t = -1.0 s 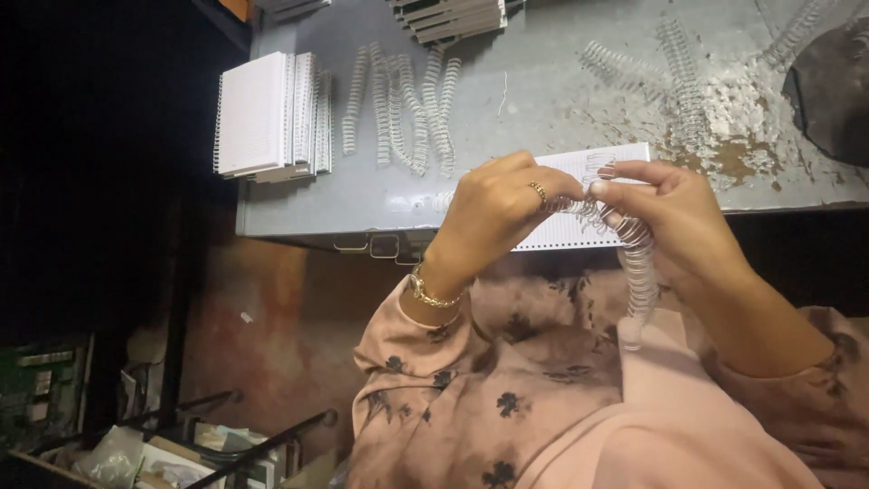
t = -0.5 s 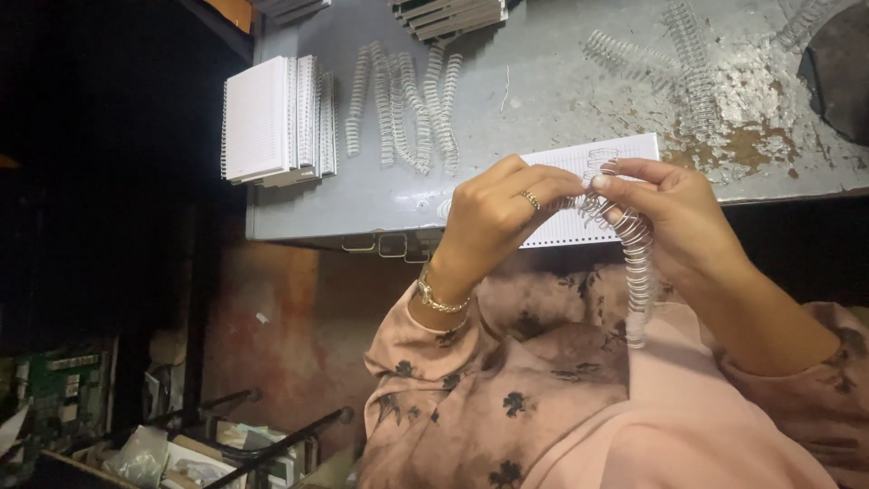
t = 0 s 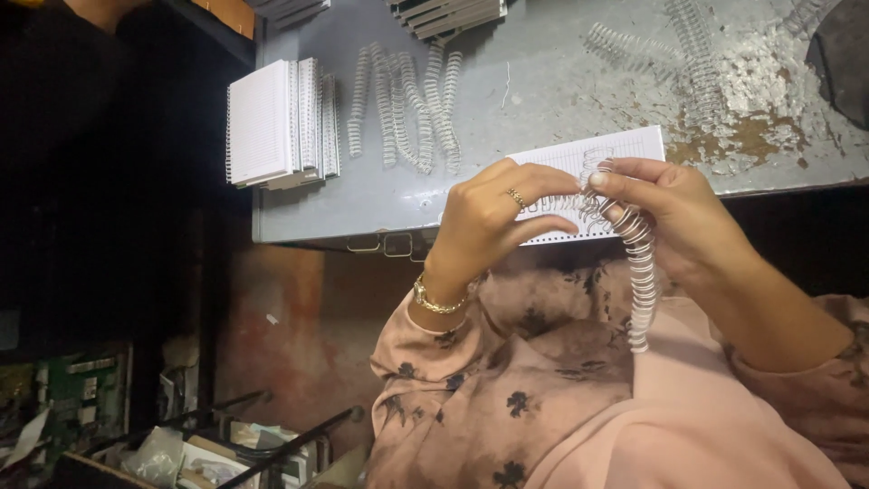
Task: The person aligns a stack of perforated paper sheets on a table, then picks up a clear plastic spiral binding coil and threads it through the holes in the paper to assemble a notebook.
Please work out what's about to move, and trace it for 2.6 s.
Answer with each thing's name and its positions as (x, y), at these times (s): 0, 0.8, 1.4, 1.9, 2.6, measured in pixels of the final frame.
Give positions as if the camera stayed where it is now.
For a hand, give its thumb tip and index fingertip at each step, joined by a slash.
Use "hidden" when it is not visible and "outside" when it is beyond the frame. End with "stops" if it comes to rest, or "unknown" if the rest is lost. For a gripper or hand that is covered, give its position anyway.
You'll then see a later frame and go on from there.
tangled bunch of white binding coils: (625, 228) (618, 224) (613, 221) (601, 199) (596, 207)
left hand: (580, 226)/(575, 189) (576, 204)/(566, 185) (551, 197)/(562, 192) (564, 200)/(555, 174) (548, 200)/(563, 187)
right hand: (596, 184)/(603, 167) (577, 187)/(596, 168) (574, 184)/(588, 163) (582, 187)/(593, 166) (638, 190)/(661, 154)

